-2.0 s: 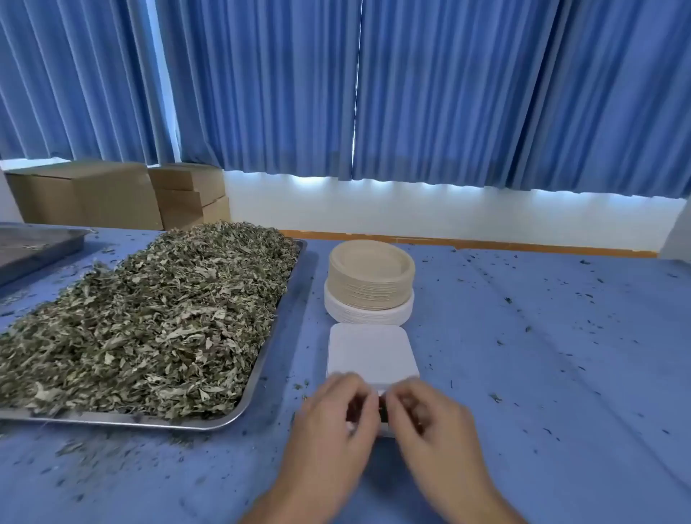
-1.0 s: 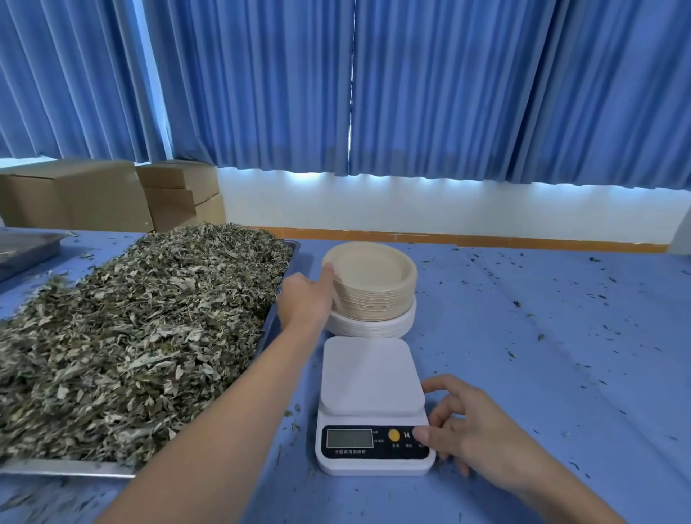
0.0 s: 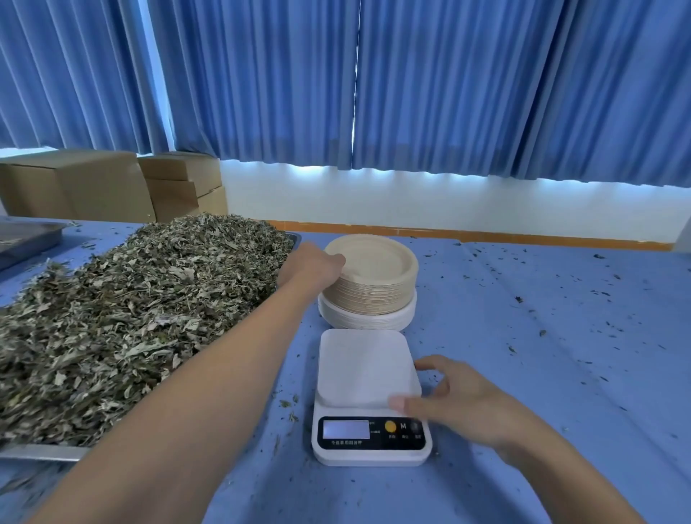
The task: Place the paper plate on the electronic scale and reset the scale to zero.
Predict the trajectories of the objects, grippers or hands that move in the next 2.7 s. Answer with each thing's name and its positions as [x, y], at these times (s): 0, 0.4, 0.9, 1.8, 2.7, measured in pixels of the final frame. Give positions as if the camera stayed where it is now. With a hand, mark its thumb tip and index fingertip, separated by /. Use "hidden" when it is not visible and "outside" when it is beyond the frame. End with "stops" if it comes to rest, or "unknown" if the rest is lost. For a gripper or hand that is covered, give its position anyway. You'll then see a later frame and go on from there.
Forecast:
beige paper plate: [371, 258] [368, 254] [362, 254] [362, 251] [365, 363]
left hand: [335, 260]/[324, 267] [335, 253]/[320, 262] [356, 279]/[341, 284] [356, 276]/[357, 276] [307, 346]/[300, 378]
right hand: [388, 394]/[406, 358] [372, 276]/[370, 285] [373, 275]/[367, 273] [372, 265]/[367, 265] [384, 403]/[370, 393]

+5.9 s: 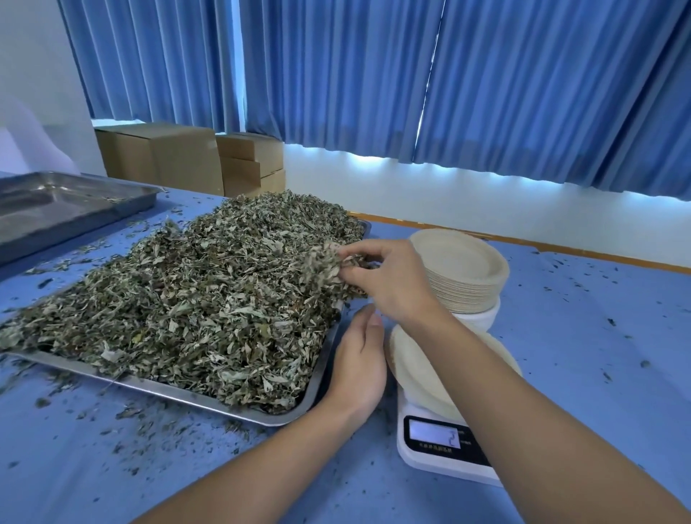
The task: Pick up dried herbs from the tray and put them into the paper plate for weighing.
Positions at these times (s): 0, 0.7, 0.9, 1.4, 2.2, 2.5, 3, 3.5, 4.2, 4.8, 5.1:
handful of dried herbs: [327, 270] [451, 352] [440, 354] [452, 357] [452, 357] [452, 357] [452, 357] [452, 357] hidden hidden hidden
handful of dried herbs: hidden hidden hidden hidden hidden hidden hidden [402, 287] [460, 341] [461, 348] [461, 348]
left hand: [372, 315]/[383, 302] [381, 312]/[392, 302] [392, 312]/[405, 306] [406, 305]/[409, 273] [310, 315]/[316, 293] [305, 314]/[314, 303] [303, 288]/[325, 286] [389, 280]/[398, 263] [450, 329]/[456, 319] [361, 266]/[368, 257] [295, 305]/[302, 298]
right hand: [336, 269]/[334, 254] [456, 358]/[447, 342] [443, 364]/[427, 341] [502, 319]/[496, 322] [449, 363]/[446, 321] [469, 341]/[464, 317] [494, 328]/[486, 318] [493, 330]/[483, 321] [478, 346]/[476, 331] [499, 323]/[494, 308] [496, 325]/[489, 310]

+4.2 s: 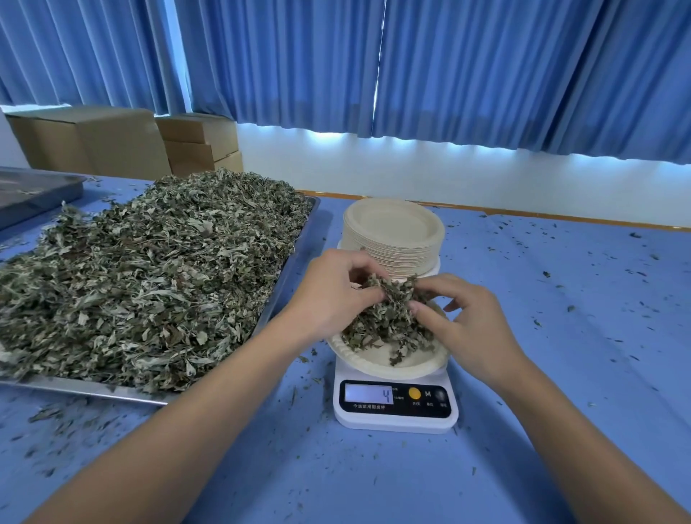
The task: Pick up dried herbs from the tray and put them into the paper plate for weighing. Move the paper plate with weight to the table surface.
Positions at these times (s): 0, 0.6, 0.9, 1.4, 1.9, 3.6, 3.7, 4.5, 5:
beige paper plate: [389, 333] [389, 333] [389, 333] [389, 333] [387, 329] [498, 245] [500, 243] [490, 243] [490, 243]
handful of dried herbs: [391, 303] [392, 309] [392, 309] [392, 309] [392, 309] [498, 235] [500, 234] [488, 234] [488, 234]
left hand: [382, 292]/[387, 282] [289, 238]/[293, 227] [227, 285]/[236, 277] [333, 284]/[318, 281] [320, 289]/[316, 310] [459, 229]/[458, 230] [466, 229]/[465, 230] [349, 228]/[349, 206] [370, 245]/[371, 250]
right hand: [410, 306]/[406, 292] [426, 282]/[421, 267] [425, 284]/[417, 270] [434, 283]/[425, 268] [439, 302]/[438, 310] [531, 252]/[526, 248] [531, 252]/[528, 245] [384, 251]/[380, 241] [388, 245]/[386, 235]

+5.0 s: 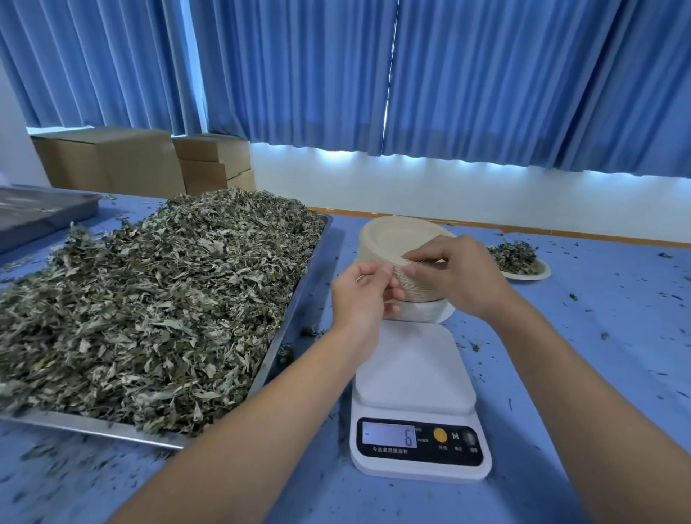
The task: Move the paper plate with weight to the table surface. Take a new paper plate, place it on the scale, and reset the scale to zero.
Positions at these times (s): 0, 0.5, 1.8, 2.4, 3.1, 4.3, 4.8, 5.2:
beige paper plate: [406, 242] [404, 241] [414, 256] [415, 255] [404, 233] [414, 240] [415, 352] [409, 357]
beige paper plate: hidden hidden hidden hidden hidden [409, 249] [409, 233] [409, 233]
left hand: [387, 266]/[388, 272] [392, 265]/[390, 269] [371, 255]/[372, 283] [380, 270]/[388, 270] [379, 245]/[381, 242] [378, 257]/[371, 252] [341, 261]/[344, 247] [334, 319]/[344, 286]
right hand: [407, 268]/[404, 257] [407, 265]/[403, 254] [411, 295]/[403, 280] [421, 299]/[412, 280] [410, 258]/[403, 245] [428, 281]/[420, 271] [416, 417]/[399, 400] [432, 386]/[411, 373]

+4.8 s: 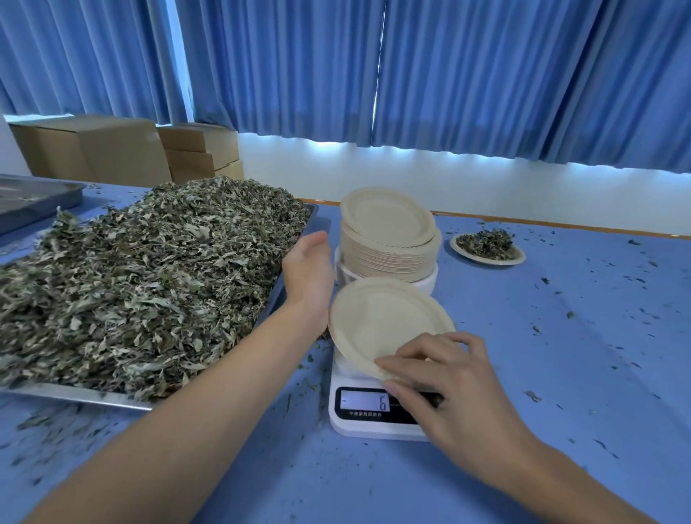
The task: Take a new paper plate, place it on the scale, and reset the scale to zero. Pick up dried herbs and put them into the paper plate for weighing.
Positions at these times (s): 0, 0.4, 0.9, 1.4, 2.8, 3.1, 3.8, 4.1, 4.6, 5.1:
handful of dried herbs: hidden hidden hidden hidden [244, 250] [276, 218] [383, 324] stops
left hand: [323, 245]/[327, 231] [315, 297]/[325, 267] [320, 321]/[335, 316] [313, 313]/[331, 312] [299, 303]/[292, 273] [300, 302]/[289, 275] [299, 307]/[291, 265] [297, 323]/[299, 279] [282, 287]/[307, 265] [230, 288]/[244, 286]
right hand: [389, 382]/[373, 368] [402, 353]/[385, 343] [464, 316]/[446, 324] [442, 301]/[448, 285] [250, 242]/[237, 231] [282, 224]/[277, 207] [428, 280]/[419, 273] [484, 296]/[471, 294] [482, 302]/[468, 301] [483, 301]/[469, 299]

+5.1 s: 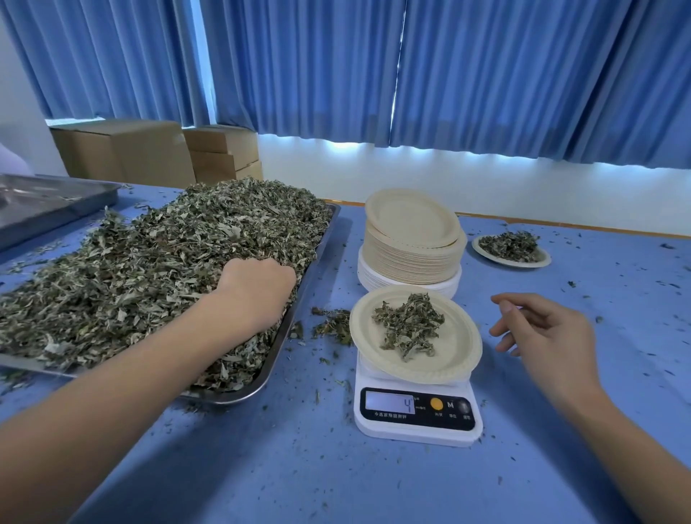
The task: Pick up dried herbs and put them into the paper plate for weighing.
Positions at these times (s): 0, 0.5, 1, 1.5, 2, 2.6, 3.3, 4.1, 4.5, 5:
handful of dried herbs: hidden hidden [320, 247] [432, 314] [432, 314] [432, 314] [432, 314] [432, 314] hidden hidden
handful of dried herbs: hidden hidden hidden hidden hidden hidden hidden [343, 253] [401, 307] [394, 315]
left hand: [260, 285]/[272, 284] [268, 291]/[275, 281] [315, 253]/[319, 258] [377, 289]/[395, 264] [264, 283]/[272, 264] [247, 265]/[262, 262] [257, 259]/[276, 260] [330, 247]/[352, 237] [416, 314]/[418, 294] [328, 264]/[333, 262]
right hand: [509, 303]/[495, 301] [476, 345]/[460, 344] stops

